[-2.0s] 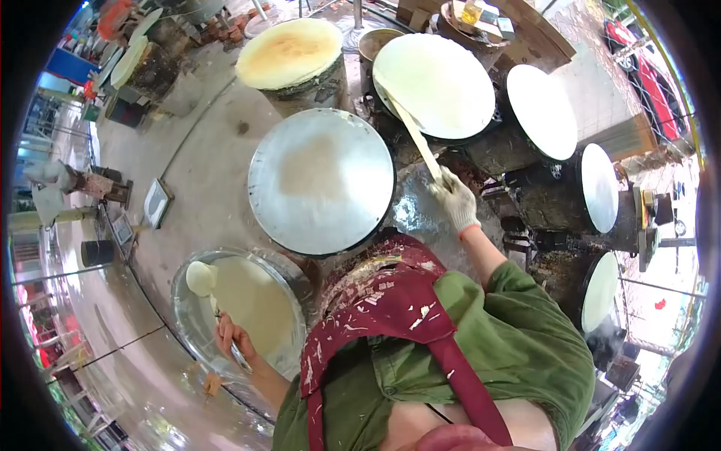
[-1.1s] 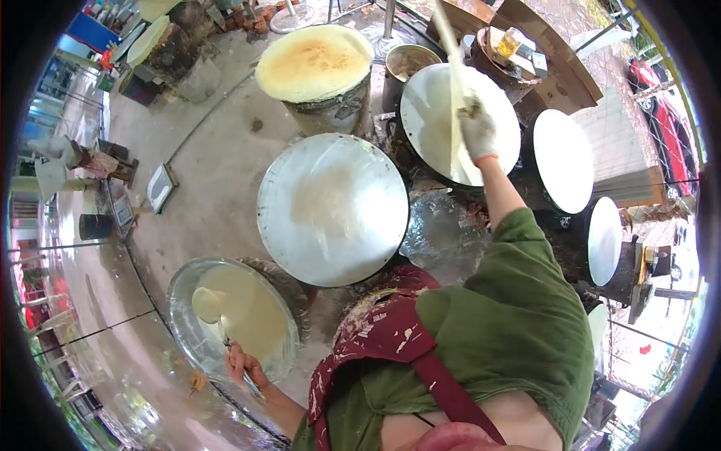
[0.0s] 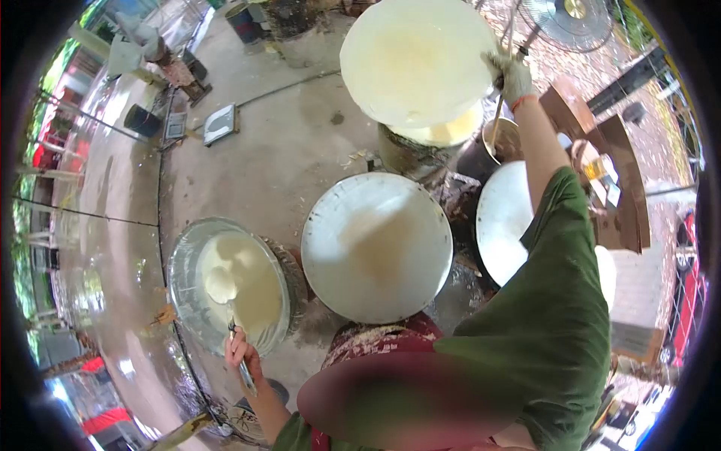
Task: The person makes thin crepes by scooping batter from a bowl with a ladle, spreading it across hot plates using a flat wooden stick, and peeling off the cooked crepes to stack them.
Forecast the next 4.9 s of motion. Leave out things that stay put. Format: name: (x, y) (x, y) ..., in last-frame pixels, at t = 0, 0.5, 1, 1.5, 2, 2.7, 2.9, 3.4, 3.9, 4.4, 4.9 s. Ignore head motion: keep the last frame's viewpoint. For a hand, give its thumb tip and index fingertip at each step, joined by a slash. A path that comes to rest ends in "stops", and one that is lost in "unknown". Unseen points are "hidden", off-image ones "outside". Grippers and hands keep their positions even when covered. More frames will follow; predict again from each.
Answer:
metal ladle: (232, 319) (234, 326) (223, 331) (240, 306) (259, 348) (113, 424) (134, 382) (154, 324) (372, 254) (326, 211) (287, 268)
flat wooden stick: (504, 68) (483, 115) (446, 150) (273, 336) (271, 385) (216, 440) (242, 418) (364, 374) (459, 293) (432, 271) (397, 275)
thin round cooked crepe: (418, 62) (421, 99) (426, 102) stops
left hand: (225, 337)/(233, 329) (228, 346)/(236, 334) (223, 342)/(229, 342) (237, 320)/(238, 318) (261, 349)/(264, 358) (119, 429)/(126, 424) (132, 383)/(140, 383) (157, 330)/(167, 334) (373, 271)/(363, 267) (323, 248)/(319, 236) (294, 286)/(292, 290)
right hand: (490, 52)/(491, 53) (467, 111)/(473, 111) (434, 155)/(446, 135) (268, 337)/(273, 341) (271, 389)/(277, 394) outside (270, 443)/(270, 433) (355, 398)/(359, 386) (457, 329)/(462, 314) (423, 317)/(436, 304) (395, 309)/(402, 297)

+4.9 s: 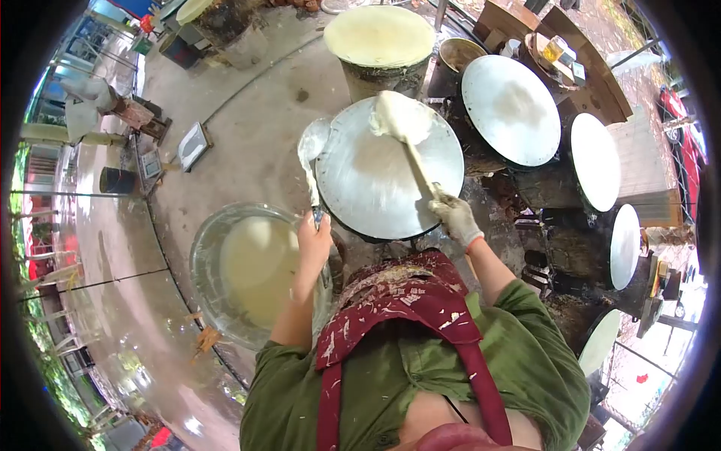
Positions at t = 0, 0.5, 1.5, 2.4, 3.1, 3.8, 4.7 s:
metal ladle: (314, 201) (305, 223) (331, 244) (334, 217) (304, 279) (286, 329) (367, 291)
flat wooden stick: (420, 171) (402, 161) (404, 138) (398, 157) (360, 227) (410, 209) (441, 157)
left hand: (327, 215)/(327, 222) (319, 235)/(321, 243) (345, 247)/(351, 256) (340, 243)/(335, 243) (325, 298)/(325, 299) (299, 334)/(306, 343) (388, 299)/(391, 302)
right hand: (432, 201)/(432, 193) (446, 200)/(444, 185) (448, 149)/(435, 140) (441, 155)/(433, 155) (372, 251)/(368, 248) (433, 244)/(438, 242) (477, 177)/(477, 161)

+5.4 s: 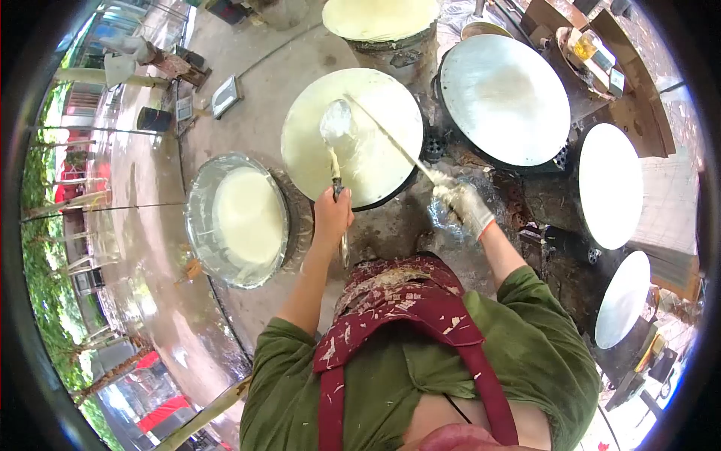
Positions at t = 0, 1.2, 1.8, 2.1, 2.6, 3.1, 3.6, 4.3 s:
metal ladle: (336, 177) (337, 156) (540, 88) (491, 49) (439, 95) (428, 117) (439, 143) (432, 112)
flat wooden stick: (406, 152) (417, 171) (571, 126) (559, 125) (526, 100) (544, 95) (537, 78) (538, 98)
left hand: (347, 190)/(347, 202) (332, 161)/(332, 169) (546, 97)/(544, 106) (507, 72)/(499, 74) (449, 114)/(442, 125) (440, 133)/(441, 143) (453, 157)/(455, 170) (441, 131)/(437, 138)
right hand: (438, 185)/(434, 177) (430, 198)/(425, 197) (575, 163)/(577, 150) (562, 153)/(559, 148) (540, 138)/(537, 134) (566, 125)/(561, 114) (563, 104)/(555, 100) (576, 116)/(565, 110)

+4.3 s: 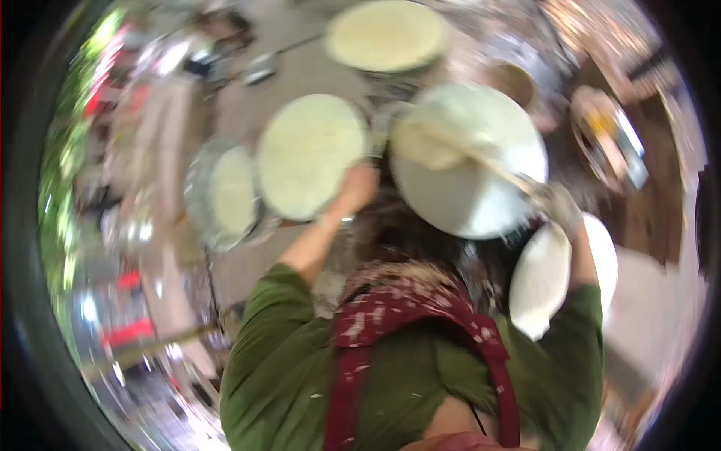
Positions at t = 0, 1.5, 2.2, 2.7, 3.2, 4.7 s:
metal ladle: (372, 158) (295, 203) (340, 234) (361, 240) (368, 243) (432, 194)
flat wooden stick: (496, 168) (415, 202) (487, 208) (517, 176) (506, 174) (483, 229)
left hand: (373, 178)/(369, 183) (298, 231)/(297, 230) (350, 260)/(345, 267) (368, 259)/(366, 267) (374, 265)/(372, 274) (440, 210)/(439, 215)
right hand: (534, 201)/(527, 190) (400, 220)/(397, 219) (482, 251)/(487, 252) (517, 217)/(536, 208) (521, 219)/(518, 199) (465, 260)/(466, 250)

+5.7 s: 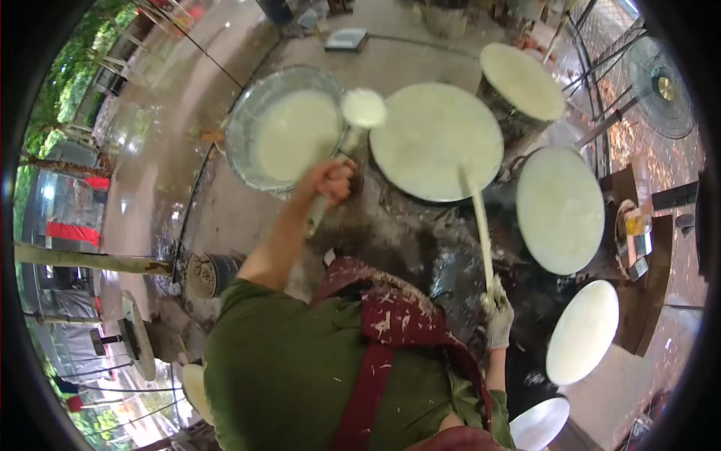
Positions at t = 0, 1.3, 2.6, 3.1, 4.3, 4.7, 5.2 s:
metal ladle: (344, 152) (263, 179) (378, 287) outside (563, 436) (566, 426) (560, 410)
flat wooden stick: (484, 242) (272, 208) (431, 391) outside outside outside (520, 450)
left hand: (340, 155)/(353, 164) (260, 183)/(263, 189) (370, 273)/(363, 289) outside (557, 436)/(556, 433) (556, 430)/(554, 428) (551, 414)/(548, 412)
right hand: (489, 295)/(498, 280) (267, 221)/(273, 227) (373, 396)/(392, 398) (387, 450)/(391, 450) outside outside/(495, 450) outside

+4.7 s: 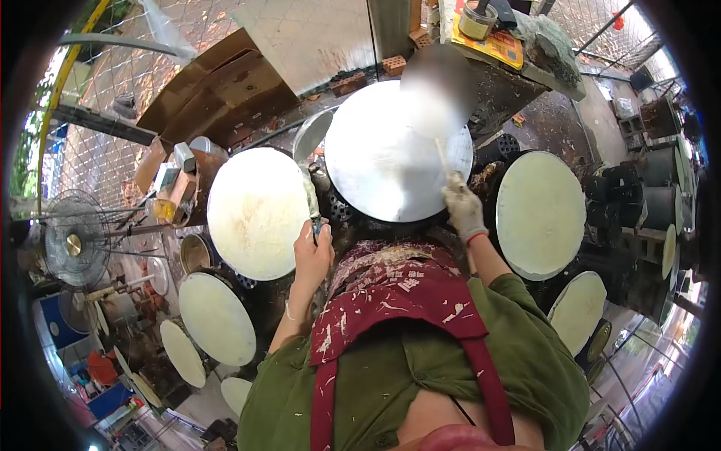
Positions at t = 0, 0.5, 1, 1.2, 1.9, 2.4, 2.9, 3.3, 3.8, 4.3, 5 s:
metal ladle: (313, 209) (312, 226) (324, 226) (326, 231) (317, 161) (355, 238) (301, 252) (299, 284) (327, 281) (367, 266) (377, 265)
flat wooden stick: (446, 169) (419, 156) (422, 146) (430, 139) (419, 119) (436, 186) (351, 213) (409, 220) (421, 219) (450, 197) (478, 178)
left hand: (328, 226)/(330, 227) (325, 243)/(326, 250) (338, 240)/(339, 250) (339, 245)/(339, 255) (323, 185)/(315, 188) (355, 265)/(348, 266) (316, 273)/(317, 272) (311, 298)/(313, 297) (341, 295)/(342, 295) (381, 284)/(380, 283) (391, 280)/(391, 281)
right hand: (444, 184)/(445, 182) (440, 177)/(436, 171) (454, 163)/(450, 155) (455, 156)/(449, 150) (459, 142)/(452, 135) (476, 201)/(465, 189) (356, 225)/(355, 229) (397, 239)/(396, 245) (435, 235)/(439, 236) (469, 213)/(471, 202) (476, 204)/(476, 187)

